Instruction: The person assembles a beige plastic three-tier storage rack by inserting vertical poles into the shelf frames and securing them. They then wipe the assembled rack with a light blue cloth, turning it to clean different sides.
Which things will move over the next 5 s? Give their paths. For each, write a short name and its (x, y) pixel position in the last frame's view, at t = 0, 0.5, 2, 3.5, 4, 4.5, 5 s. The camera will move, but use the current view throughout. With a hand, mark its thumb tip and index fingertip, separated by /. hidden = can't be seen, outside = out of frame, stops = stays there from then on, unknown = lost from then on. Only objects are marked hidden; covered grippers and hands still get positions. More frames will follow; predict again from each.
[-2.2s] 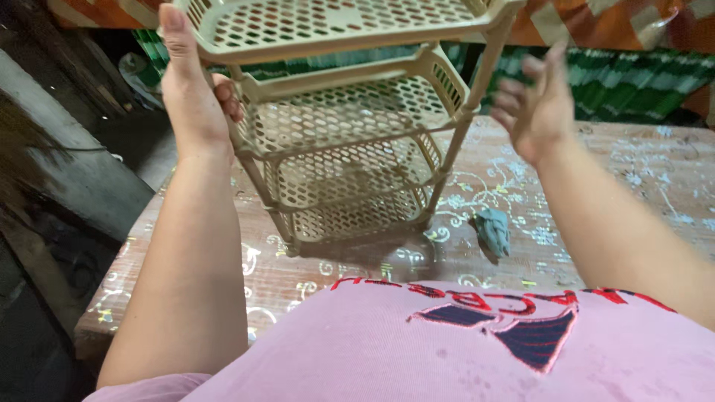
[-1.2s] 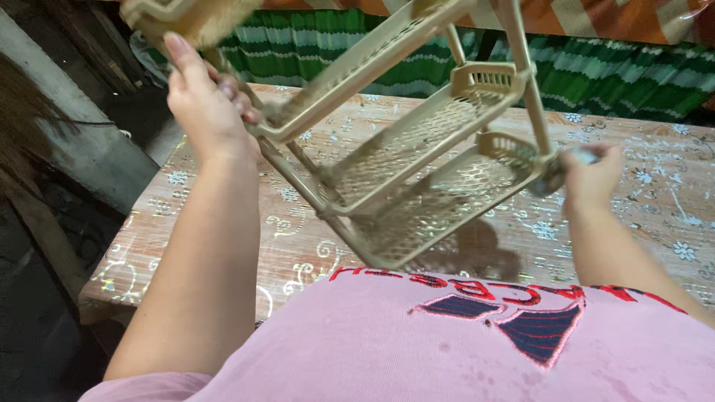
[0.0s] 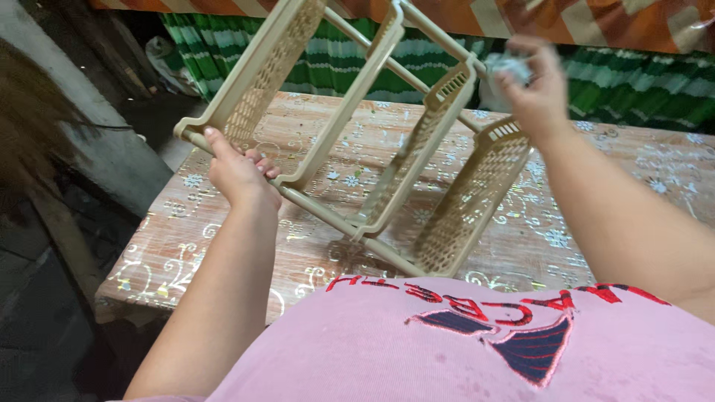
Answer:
beige plastic tiered storage rack: (363, 128) (367, 142) (359, 145) (361, 149) (367, 149) stops
light blue cloth: (503, 78) (488, 136) (470, 112) (418, 72) (435, 70) (448, 33) (381, 36)
left hand: (202, 129)/(235, 151) (207, 122)/(242, 148) (211, 122)/(244, 147) (224, 110)/(259, 141) (232, 104)/(265, 136) (237, 100)/(269, 133) (240, 101)/(271, 135)
right hand: (504, 72)/(517, 46) (480, 119)/(496, 116) (472, 109)/(481, 94) (431, 62)/(436, 60) (452, 55)/(454, 73) outside/(470, 6) (399, 10)/(405, 14)

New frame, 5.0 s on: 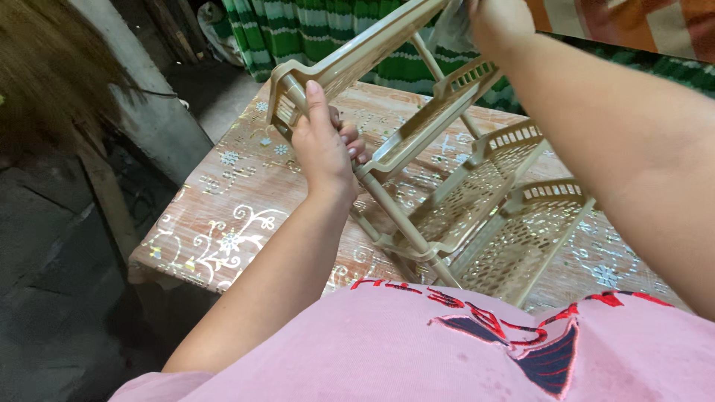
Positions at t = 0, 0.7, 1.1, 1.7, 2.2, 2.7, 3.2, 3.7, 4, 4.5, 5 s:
beige plastic tiered storage rack: (430, 151) (417, 145) (420, 153) (432, 171) (419, 178) (422, 172) (429, 175) (428, 170) (430, 177) stops
light blue cloth: (455, 25) (489, 33) (419, 212) (398, 249) (383, 219) (470, 231) (478, 269) (455, 246) (498, 188) (399, 236) (407, 181)
left hand: (304, 85)/(329, 123) (294, 94)/(319, 127) (288, 126)/(314, 149) (294, 134)/(319, 158) (289, 165)/(317, 184) (295, 178)/(321, 186) (296, 181)/(322, 195) (295, 183)/(319, 196) (310, 190)/(331, 198) (301, 178)/(282, 183) (323, 171)/(314, 170)
right hand: outside/(477, 1) (504, 12)/outside (425, 197)/(415, 186) (363, 233)/(381, 239) (374, 234)/(387, 225) (465, 241)/(480, 215) (448, 269)/(466, 260) (447, 259)/(463, 255) (480, 178)/(488, 181) (388, 212)/(406, 223) (413, 185)/(413, 181)

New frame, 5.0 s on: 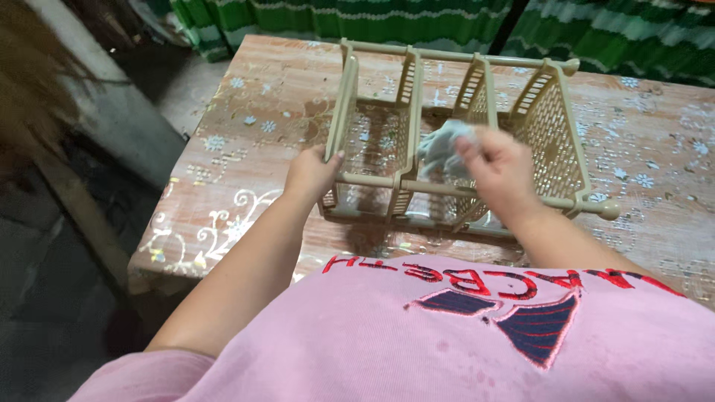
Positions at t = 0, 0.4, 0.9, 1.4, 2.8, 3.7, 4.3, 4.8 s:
beige plastic tiered storage rack: (452, 143) (449, 149) (452, 149) (447, 147) (449, 148) (432, 140) (442, 143) (440, 135)
light blue cloth: (446, 151) (414, 213) (413, 197) (384, 155) (406, 98) (409, 87) (382, 116) (340, 91)
left hand: (342, 154)/(329, 154) (348, 145)/(330, 143) (345, 146)/(328, 144) (337, 137)/(347, 145) (338, 143)/(338, 142) (331, 142)/(331, 148) (325, 133)/(316, 122) (314, 128)/(291, 115)
right hand: (455, 153)/(449, 149) (397, 205)/(418, 179) (405, 210)/(419, 183) (380, 166)/(389, 147) (392, 124)/(406, 99) (381, 123)/(403, 91) (380, 109)/(383, 104) (322, 128)/(325, 105)

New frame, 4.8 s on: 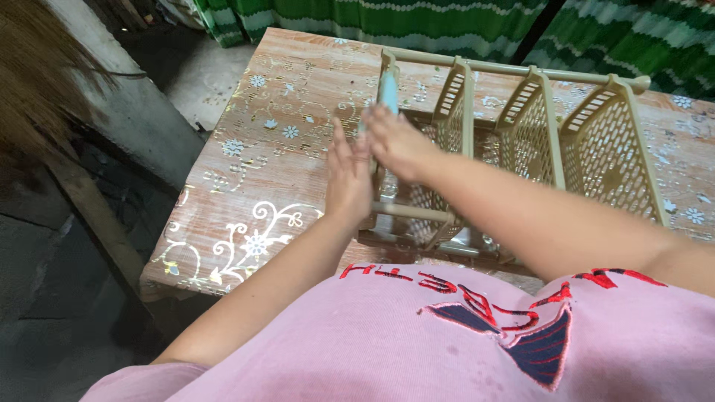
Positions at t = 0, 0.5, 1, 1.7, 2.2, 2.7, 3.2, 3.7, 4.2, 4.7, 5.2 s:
beige plastic tiered storage rack: (500, 156) (501, 155) (502, 155) (505, 145) (529, 155) (523, 155) (524, 158) (528, 159) stops
light blue cloth: (385, 98) (386, 89) (397, 178) (552, 128) (564, 79) (569, 130) (697, 156) (641, 109) (644, 121) (657, 159) (621, 112)
left hand: (359, 141)/(330, 123) (366, 139)/(333, 121) (374, 144)/(333, 122) (488, 186)/(471, 122) (493, 195)/(484, 130) (500, 188)/(487, 126) (491, 188)/(486, 126) (487, 194)/(489, 130) (491, 191)/(488, 126) stops
right hand: (363, 139)/(366, 111) (368, 134)/(374, 99) (411, 177)/(396, 166) (527, 176)/(539, 140) (533, 109)/(551, 75) (546, 174)/(557, 137) (697, 161)/(683, 142) (612, 147)/(622, 117) (613, 162)/(632, 124) (624, 200)/(647, 160) (607, 124)/(644, 81)

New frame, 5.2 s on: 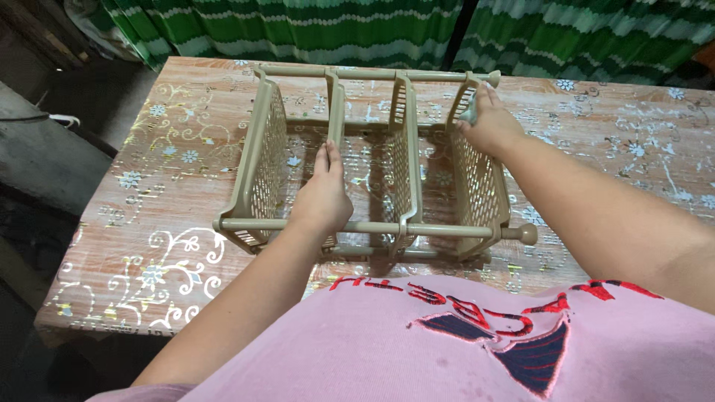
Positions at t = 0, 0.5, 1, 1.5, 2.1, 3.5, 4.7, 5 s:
beige plastic tiered storage rack: (369, 163) (365, 162) (368, 162) (368, 161) (370, 160) (364, 162) (364, 153) (388, 101)
light blue cloth: (470, 112) (485, 164) (529, 174) (522, 161) (493, 154) (499, 180) (450, 152) (533, 81)
left hand: (335, 199)/(326, 140) (337, 200)/(324, 139) (338, 195)/(325, 138) (341, 194)/(327, 138) (339, 198)/(327, 137) (338, 192)/(327, 136) (366, 261)/(385, 248) (343, 255)/(353, 248)
right hand: (459, 124)/(486, 82) (469, 185)/(491, 146) (532, 153)/(531, 148) (541, 123)/(535, 126) (495, 171)/(486, 161) (501, 196)/(506, 183) (443, 173)/(452, 157) (491, 111)/(511, 84)

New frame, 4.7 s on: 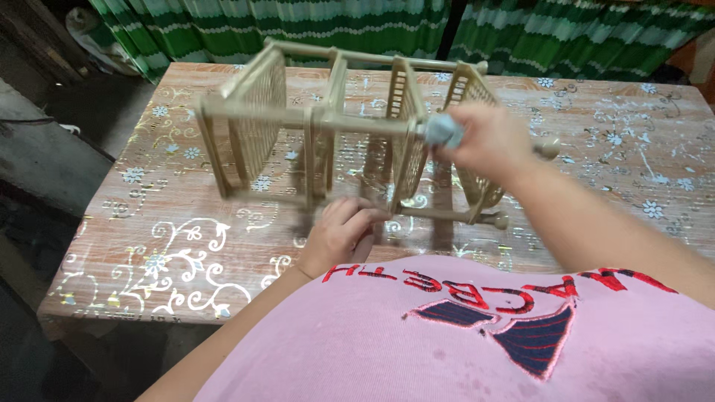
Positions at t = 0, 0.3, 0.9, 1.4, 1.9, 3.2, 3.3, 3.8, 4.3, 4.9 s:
beige plastic tiered storage rack: (363, 134) (385, 83) (411, 82) (419, 99) (424, 105) (458, 115) (457, 114) (460, 121) (461, 122) (464, 138)
light blue cloth: (441, 131) (511, 60) (545, 138) (504, 190) (572, 82) (398, 147) (394, 139) (363, 133) (363, 147) (345, 163)
left hand: (366, 231)/(384, 216) (344, 229)/(354, 221) (276, 119)/(295, 116) (280, 108)/(301, 130) (294, 123)/(309, 133) (323, 134)/(336, 133) (323, 134)/(341, 137) (313, 136)/(338, 134) (313, 131)/(336, 137) (308, 140)/(333, 141)
right hand: (435, 151)/(443, 136) (476, 88)/(493, 65) (534, 115)/(522, 115) (506, 151)/(500, 147) (570, 62)/(567, 62) (375, 137)/(356, 126) (377, 126)/(353, 116) (335, 81)/(329, 97) (330, 108)/(325, 109) (305, 93)/(324, 130)

